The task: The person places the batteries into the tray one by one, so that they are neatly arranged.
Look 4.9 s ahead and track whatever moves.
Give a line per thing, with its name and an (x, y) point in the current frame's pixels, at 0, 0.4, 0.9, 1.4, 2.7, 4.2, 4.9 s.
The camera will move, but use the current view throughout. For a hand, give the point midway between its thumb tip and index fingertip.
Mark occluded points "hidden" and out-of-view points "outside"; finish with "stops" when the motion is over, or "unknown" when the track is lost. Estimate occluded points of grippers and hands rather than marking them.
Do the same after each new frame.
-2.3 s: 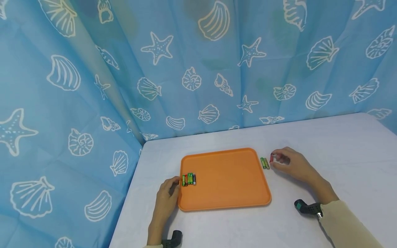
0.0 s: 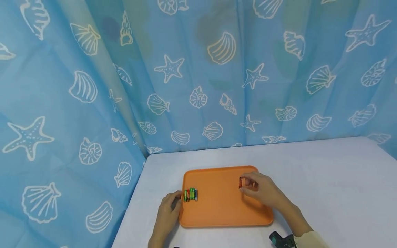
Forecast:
red battery: (241, 183) (233, 186) (224, 191) (217, 194) (201, 192) stops
right hand: (241, 181) (233, 184) (225, 189) (217, 193) (203, 191) (240, 185) (267, 178)

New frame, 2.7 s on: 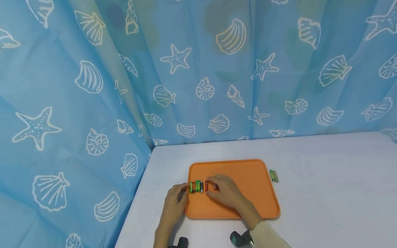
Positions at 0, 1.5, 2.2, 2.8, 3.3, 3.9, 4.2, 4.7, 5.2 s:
green and gold battery: (275, 176) (275, 176) (275, 176) (275, 176) (274, 175) (275, 175) (274, 175) (275, 173) (267, 170)
right hand: (209, 185) (247, 180) (275, 173) (273, 174) (273, 175) (274, 175) (273, 175) (274, 172) (266, 169)

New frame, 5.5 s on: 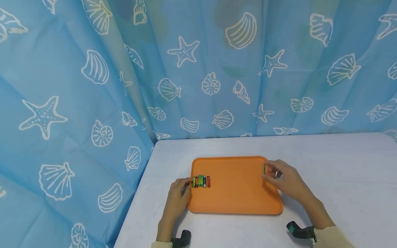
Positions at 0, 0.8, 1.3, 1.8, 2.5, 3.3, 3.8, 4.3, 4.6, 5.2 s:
green and gold battery: (264, 169) (243, 174) (235, 178) (227, 181) (218, 182) (213, 180) stops
right hand: (263, 168) (243, 174) (235, 178) (228, 182) (220, 182) (214, 181) (228, 178) (260, 169) (272, 166) (275, 171)

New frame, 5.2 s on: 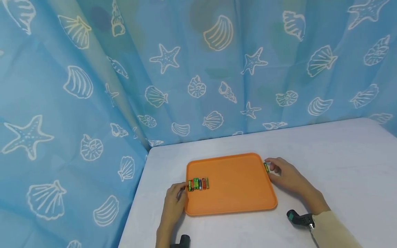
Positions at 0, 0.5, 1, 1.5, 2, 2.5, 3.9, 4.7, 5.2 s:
bright green battery: (267, 167) (267, 168) (271, 165) (261, 166) (251, 173) (241, 177) (220, 181) (213, 181) (212, 182)
right hand: (266, 166) (267, 167) (270, 165) (260, 166) (251, 174) (242, 178) (222, 181) (215, 182) (214, 182)

